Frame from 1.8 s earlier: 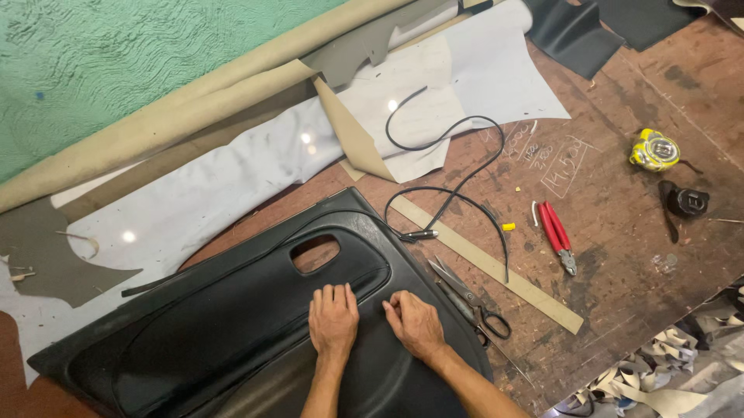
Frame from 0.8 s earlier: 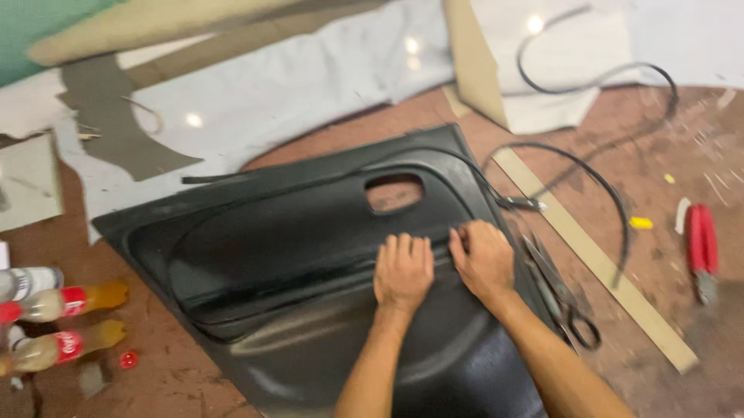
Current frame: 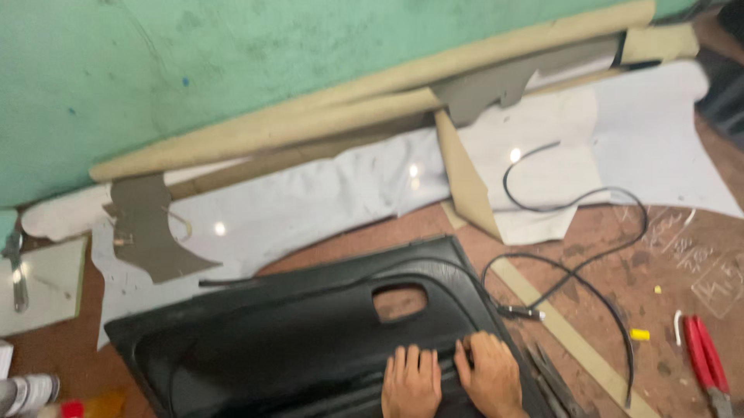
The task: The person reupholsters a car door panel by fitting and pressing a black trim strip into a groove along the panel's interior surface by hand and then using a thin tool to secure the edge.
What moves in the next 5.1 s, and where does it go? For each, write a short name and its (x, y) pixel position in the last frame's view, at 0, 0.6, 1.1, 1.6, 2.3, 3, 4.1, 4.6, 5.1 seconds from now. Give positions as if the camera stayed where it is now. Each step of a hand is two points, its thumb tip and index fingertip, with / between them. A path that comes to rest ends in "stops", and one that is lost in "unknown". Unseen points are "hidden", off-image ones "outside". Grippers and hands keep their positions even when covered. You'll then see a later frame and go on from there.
left hand: (435, 359)/(427, 363) (436, 363)/(427, 372) (427, 368)/(418, 375) (412, 391)/(403, 379) outside outside outside outside outside
right hand: (458, 347)/(468, 350) (458, 352)/(469, 355) (451, 355)/(462, 358) (455, 346)/(466, 347) outside outside outside outside outside

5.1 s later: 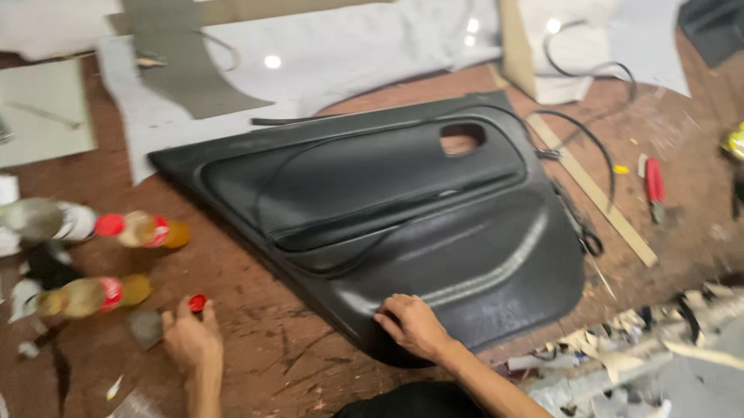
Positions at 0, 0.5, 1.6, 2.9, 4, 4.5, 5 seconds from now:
red bottle cap: (198, 303) (465, 274) (446, 274) (291, 253) (330, 242) (336, 237) (340, 237)
thin metal tool with long dark handle: (578, 232) (578, 232) hidden (383, 226) hidden (403, 322) (430, 236)
long thin black trim strip: (413, 122) (413, 122) (413, 122) (394, 130) (508, 203) stops
left hand: (213, 299)/(190, 295) (465, 284)/(461, 258) (449, 279)/(430, 262) (304, 258)/(287, 239) (338, 250)/(326, 231) (343, 247)/(333, 228) (345, 245)/(340, 225)
right hand: (377, 317)/(385, 315) (498, 257)/(501, 253) (670, 206)/(657, 197) (351, 224)/(380, 224) (422, 290)/(414, 306) (406, 281)/(400, 293) (386, 240)/(380, 232)

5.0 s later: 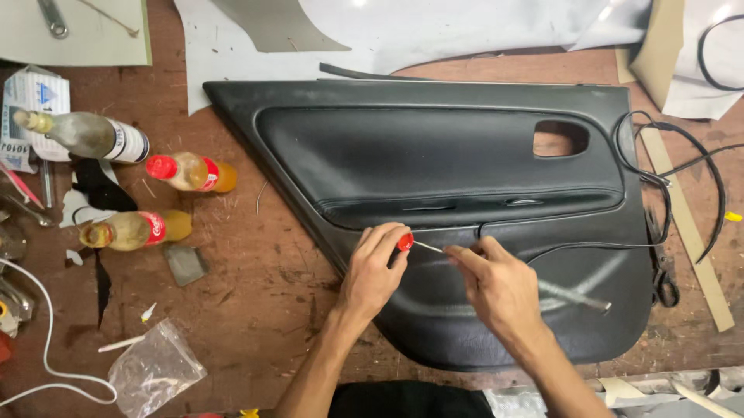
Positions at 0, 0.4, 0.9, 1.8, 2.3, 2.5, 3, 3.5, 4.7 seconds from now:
red bottle cap: (405, 242) (410, 249) (406, 250) (404, 250) (405, 254) (403, 252) (399, 250) (401, 249) (386, 239)
thin metal tool with long dark handle: (511, 275) (511, 261) (486, 269) (481, 276) (480, 274) (480, 283) (487, 274) (480, 276) (506, 259)
left hand: (406, 248)/(406, 226) (411, 259)/(413, 237) (412, 262)/(404, 234) (412, 265)/(399, 235) (415, 268)/(402, 236) (412, 267)/(399, 235) (407, 265)/(394, 234) (411, 261)/(398, 231) (396, 249)/(384, 224)
right hand: (455, 259)/(449, 246) (449, 258)/(440, 248) (447, 264)/(444, 250) (444, 270)/(443, 257) (446, 268)/(442, 255) (446, 269)/(440, 261) (442, 268)/(445, 255) (449, 265)/(444, 257) (466, 240)/(465, 230)

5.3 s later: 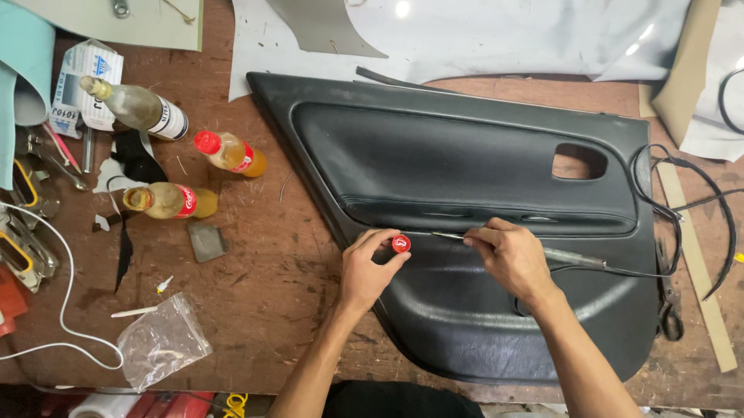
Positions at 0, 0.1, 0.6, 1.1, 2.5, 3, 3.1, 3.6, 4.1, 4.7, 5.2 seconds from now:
red bottle cap: (400, 244) (400, 244) (401, 243) (401, 243) (400, 241) (400, 240) (398, 241) (416, 245) (429, 250) (397, 234) (395, 233)
thin metal tool with long dark handle: (521, 248) (521, 249) (540, 246) (530, 247) (538, 250) (545, 249) (540, 248) (539, 261) (533, 264) (503, 252) (503, 248)
left hand: (406, 253)/(397, 229) (406, 253)/(397, 230) (407, 253)/(398, 231) (407, 253)/(398, 231) (407, 252)/(397, 230) (406, 251)/(396, 229) (406, 251)/(396, 230) (421, 255)/(416, 232) (431, 262)/(432, 239) (403, 242)/(393, 222) (401, 241)/(392, 220)
right hand: (467, 238)/(467, 233) (466, 237)/(466, 233) (493, 236)/(494, 231) (471, 238)/(469, 230) (480, 238)/(479, 232) (483, 238)/(482, 235) (478, 237)/(477, 233) (479, 251)/(476, 245) (467, 255)/(465, 251) (451, 242)/(452, 235) (454, 239)/(451, 233)

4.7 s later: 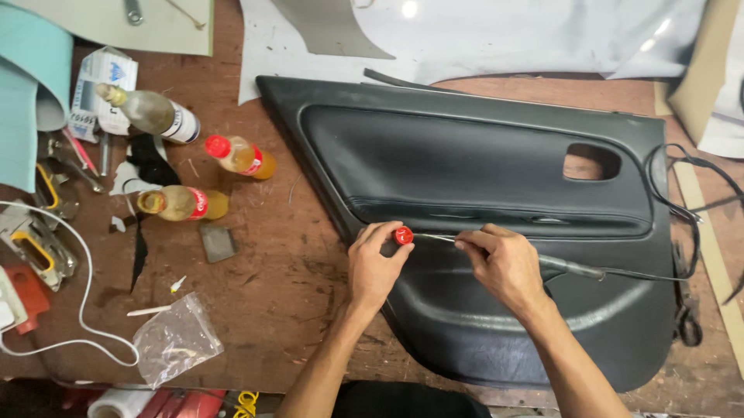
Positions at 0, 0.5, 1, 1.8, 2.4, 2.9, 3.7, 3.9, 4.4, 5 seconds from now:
thin metal tool with long dark handle: (511, 253) (512, 249) (533, 252) (505, 247) (501, 249) (562, 252) (605, 259) (596, 258) (522, 256) (491, 252)
right hand: (458, 244)/(459, 237) (462, 240)/(459, 235) (475, 241)/(472, 238) (452, 240)/(447, 235) (445, 240)/(442, 236) (508, 245)/(497, 238) (536, 250)/(529, 241) (531, 246)/(523, 240) (460, 247)/(461, 241) (428, 246)/(429, 242)

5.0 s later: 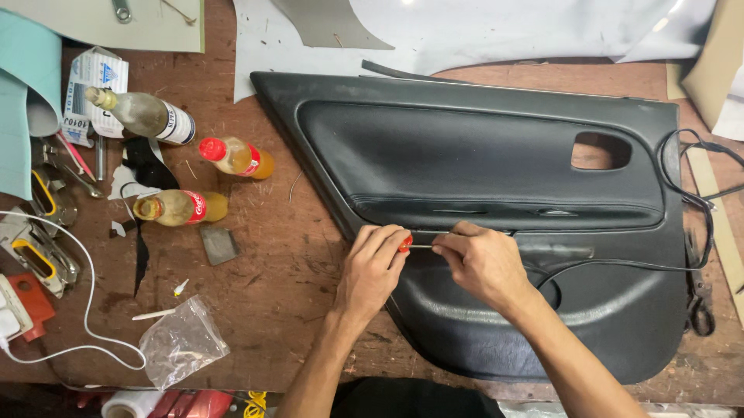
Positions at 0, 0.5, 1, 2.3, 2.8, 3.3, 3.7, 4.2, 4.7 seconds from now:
red bottle cap: (405, 243) (385, 235) (379, 228) (376, 229) stops
thin metal tool with long dark handle: (502, 250) (479, 248) (484, 245) (478, 236) (476, 237) (478, 233) (512, 245) (478, 241) (535, 250)
left hand: (407, 249)/(407, 231) (393, 244)/(380, 221) (389, 238)/(376, 217) (383, 239)/(372, 216) stops
right hand: (437, 245)/(438, 241) (431, 240)/(430, 232) (432, 236)/(432, 230) (415, 228)/(417, 226) (417, 233)/(418, 227) (424, 231)/(420, 228) (449, 242)/(443, 236) (425, 235)/(420, 233) (467, 237)/(466, 235)

